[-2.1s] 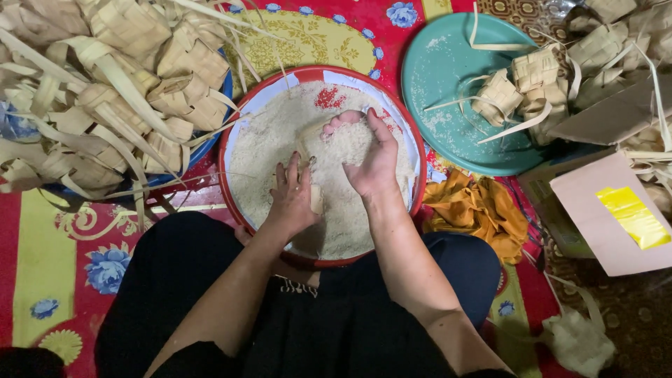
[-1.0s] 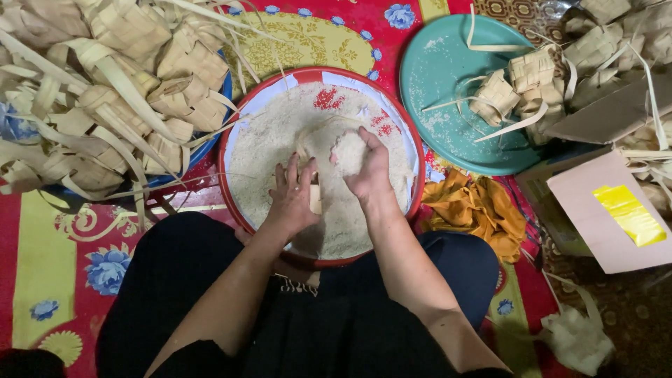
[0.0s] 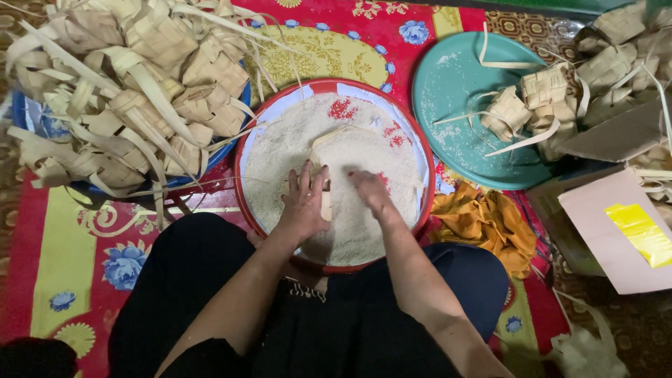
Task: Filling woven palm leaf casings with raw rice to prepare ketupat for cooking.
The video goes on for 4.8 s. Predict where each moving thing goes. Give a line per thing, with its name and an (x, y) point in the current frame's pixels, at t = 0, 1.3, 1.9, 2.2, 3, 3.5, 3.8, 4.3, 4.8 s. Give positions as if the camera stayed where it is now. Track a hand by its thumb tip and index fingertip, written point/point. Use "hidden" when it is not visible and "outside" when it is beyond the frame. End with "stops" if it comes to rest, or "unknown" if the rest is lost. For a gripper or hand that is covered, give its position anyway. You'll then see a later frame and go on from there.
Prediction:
right hand: (346, 172)/(345, 174) (376, 144)/(370, 141) (348, 176)/(345, 175) (370, 168)/(363, 170) (360, 173)/(353, 173) (402, 167)/(398, 162) (467, 176)/(462, 163) (367, 211)/(381, 202) (348, 228)/(342, 220)

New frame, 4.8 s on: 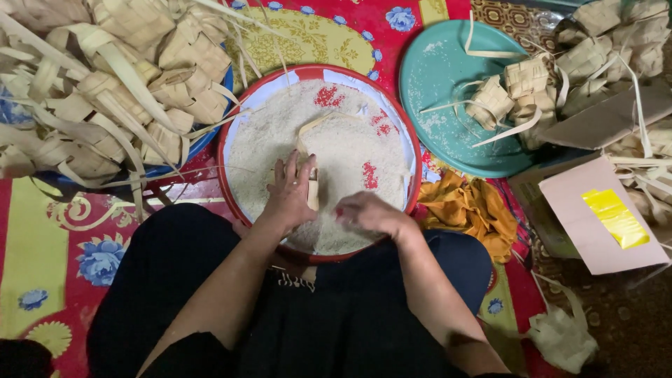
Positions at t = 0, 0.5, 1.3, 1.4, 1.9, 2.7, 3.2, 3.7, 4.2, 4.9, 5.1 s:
right hand: (339, 217)/(333, 209) (316, 238)/(319, 210) (377, 178)/(367, 172) (395, 158)/(394, 153) (353, 150)/(341, 156) (359, 104)/(347, 112) (347, 151)/(352, 143) (357, 128)/(345, 134) (355, 109)/(337, 109) (344, 162)/(336, 172) (355, 138)/(343, 148)

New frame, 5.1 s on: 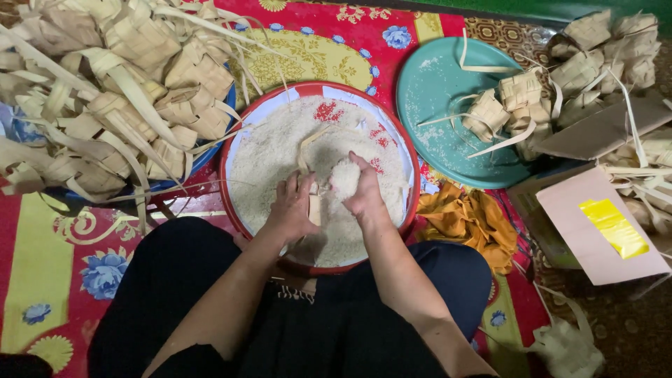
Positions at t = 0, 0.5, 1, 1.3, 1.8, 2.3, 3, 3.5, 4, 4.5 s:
left hand: (316, 229)/(312, 177) (323, 229)/(314, 175) (316, 222)/(309, 170) (325, 204)/(315, 159) (322, 222)/(315, 169) (319, 221)/(311, 163) (318, 223)/(311, 165) (316, 221)/(311, 167) (324, 221)/(315, 170) (321, 224)/(317, 172)
right hand: (351, 151)/(340, 161) (364, 108)/(350, 120) (309, 164)/(306, 168) (318, 169)/(311, 167) (325, 175)/(319, 181) (307, 242)/(320, 253) (345, 174)/(361, 153) (335, 177)/(331, 177) (349, 129)/(341, 137) (411, 152)/(403, 150)

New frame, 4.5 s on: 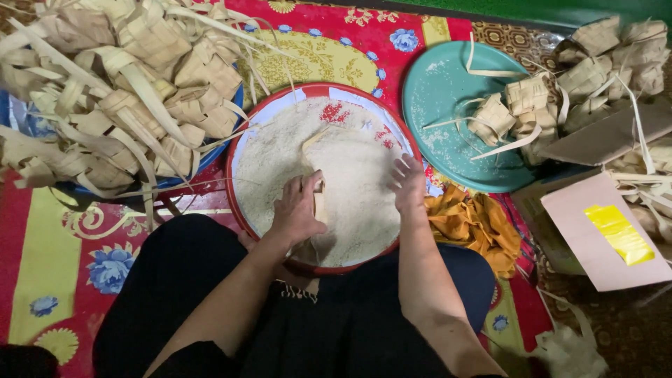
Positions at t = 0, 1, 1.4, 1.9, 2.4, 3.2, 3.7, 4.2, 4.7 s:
woven palm leaf ketupat casing: (316, 205) (314, 204) (318, 203) (317, 203) (316, 203) (317, 193) (316, 185) (316, 181) (320, 179)
left hand: (323, 226)/(319, 174) (323, 224)/(318, 173) (325, 224)/(320, 172) (322, 226)/(318, 172) (323, 223)/(319, 174) (331, 212)/(306, 158) (327, 213)/(307, 157) (323, 201)/(312, 154) (324, 206)/(323, 156)
right hand: (413, 156)/(404, 154) (364, 129)/(349, 135) (367, 143)/(352, 145) (335, 177)/(330, 182) (370, 130)/(357, 138) (318, 180)/(313, 170) (311, 205)/(318, 171) (320, 192)/(324, 178) (312, 202)/(321, 187)

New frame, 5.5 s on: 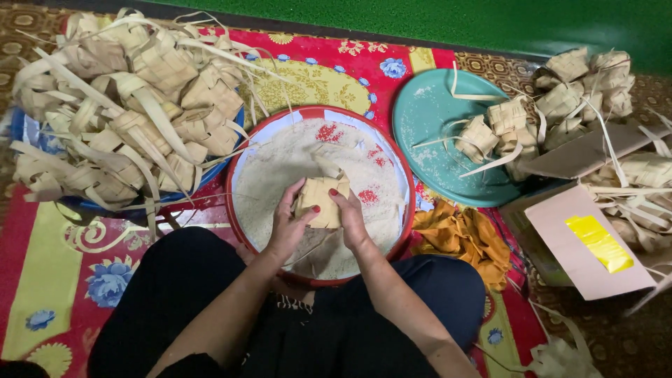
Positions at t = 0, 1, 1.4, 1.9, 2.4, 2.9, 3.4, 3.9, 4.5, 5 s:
left hand: (320, 208)/(303, 178) (351, 243)/(330, 182) (346, 235)/(333, 194) (342, 226)/(326, 193) (340, 224)/(324, 190) (344, 222)/(317, 186) (336, 214)/(305, 180) (334, 214)/(304, 179) (340, 221)/(310, 184) (346, 230)/(311, 177)
right hand: (333, 192)/(335, 183) (337, 199)/(321, 199) (339, 198)/(321, 198) (340, 198)/(321, 198) (340, 202)/(320, 201) (338, 201)/(317, 202) (337, 199)/(313, 204) (333, 196)/(311, 200) (330, 199)/(310, 201) (334, 201)/(320, 202)

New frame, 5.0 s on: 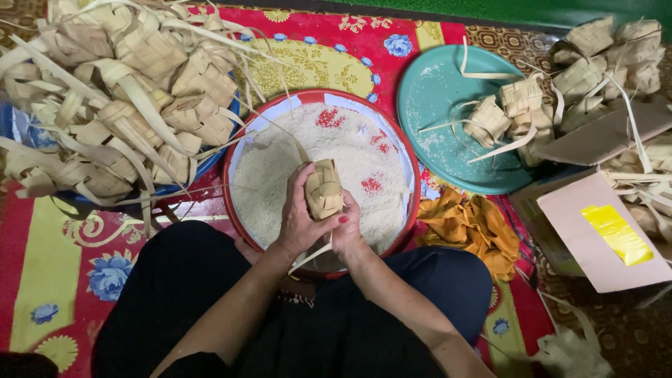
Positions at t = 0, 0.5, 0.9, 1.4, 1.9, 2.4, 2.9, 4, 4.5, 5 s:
left hand: (350, 217)/(313, 162) (348, 232)/(319, 165) (341, 221)/(328, 182) (343, 218)/(321, 169) (350, 220)/(318, 164) (342, 208)/(310, 162) (348, 213)/(314, 162) (320, 190)/(291, 164) (341, 213)/(310, 164) (341, 211)/(308, 161)
right hand: (338, 186)/(324, 187) (336, 188)/(320, 188) (335, 195)/(320, 196) (336, 191)/(320, 191) (340, 182)/(320, 184) (335, 184)/(315, 185) (333, 186)/(318, 188) (337, 175)/(336, 170) (325, 182)/(344, 164) (335, 179)/(348, 169)

